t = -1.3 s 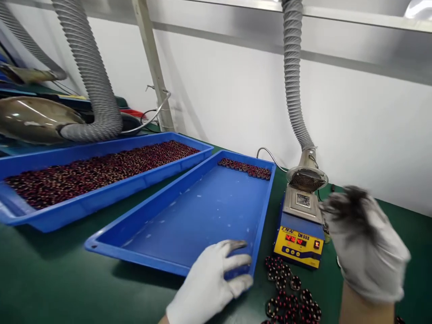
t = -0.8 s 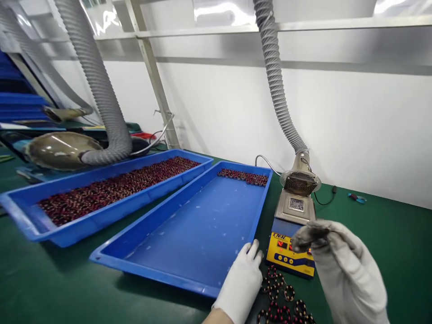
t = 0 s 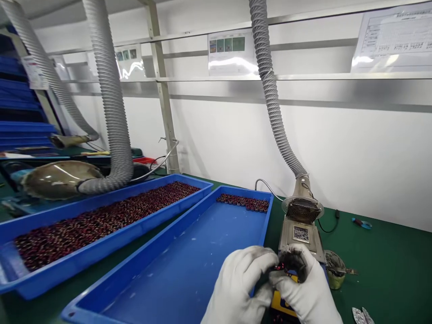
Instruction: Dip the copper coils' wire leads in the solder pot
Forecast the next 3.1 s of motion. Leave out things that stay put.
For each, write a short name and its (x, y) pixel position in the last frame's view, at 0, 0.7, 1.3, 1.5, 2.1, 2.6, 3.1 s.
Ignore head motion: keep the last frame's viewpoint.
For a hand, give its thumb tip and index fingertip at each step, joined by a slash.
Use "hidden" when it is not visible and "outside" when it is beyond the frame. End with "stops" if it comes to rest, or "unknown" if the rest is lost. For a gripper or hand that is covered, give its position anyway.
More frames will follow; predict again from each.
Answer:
ring-shaped copper coil: (280, 266) (271, 273) (272, 275) (277, 266) (261, 268) (274, 262) (259, 283)
left hand: (262, 280)/(277, 262) (268, 281)/(272, 264) (266, 281)/(272, 265) (259, 277)/(273, 256) (258, 269)/(263, 256) (262, 281)/(269, 250) (242, 267)/(245, 268)
right hand: (272, 275)/(281, 259) (286, 268)/(275, 259) (287, 269)/(289, 251) (269, 274)/(269, 257) (267, 272)/(264, 260) (283, 258)/(267, 258) (268, 279)/(261, 269)

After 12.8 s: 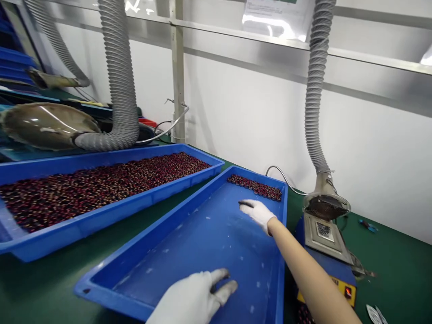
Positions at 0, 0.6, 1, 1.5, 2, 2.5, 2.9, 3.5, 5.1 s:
ring-shaped copper coil: hidden hidden (359, 272) (343, 282) (347, 282) (336, 283) (336, 281) (337, 289) (345, 289)
left hand: (231, 279)/(231, 274) outside (343, 284)/(354, 274) (321, 286)/(347, 269) (345, 289)/(352, 275) (328, 273)/(339, 280) (316, 266)/(327, 260) (317, 271)/(326, 266) (335, 279)/(327, 249)
right hand: (242, 205)/(241, 202) outside (386, 280)/(362, 249) (343, 300)/(345, 265) (373, 266)/(355, 257) (332, 283)/(322, 262) (348, 282)/(333, 267) (351, 291)/(332, 273) (342, 298)/(355, 322)

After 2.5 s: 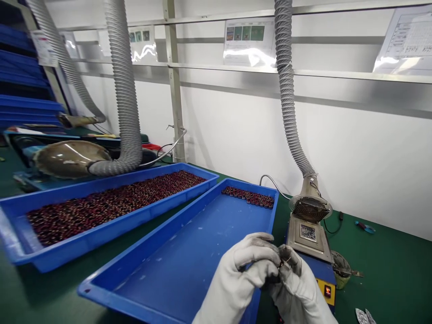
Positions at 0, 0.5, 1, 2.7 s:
left hand: (265, 259)/(273, 263) (258, 254)/(264, 248) (257, 258)/(262, 252) (267, 262)/(265, 238)
right hand: (277, 270)/(277, 255) (284, 266)/(280, 256) (283, 273)/(277, 261) (281, 282)/(282, 297)

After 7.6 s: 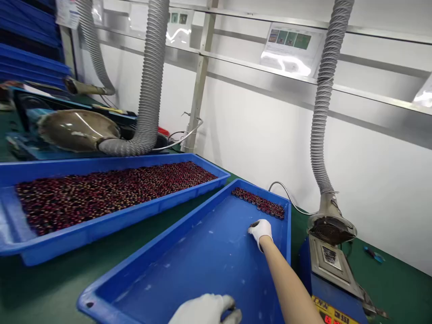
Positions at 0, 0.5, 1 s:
right hand: (250, 221)/(252, 220) (243, 212)/(246, 207) (254, 209)/(252, 207)

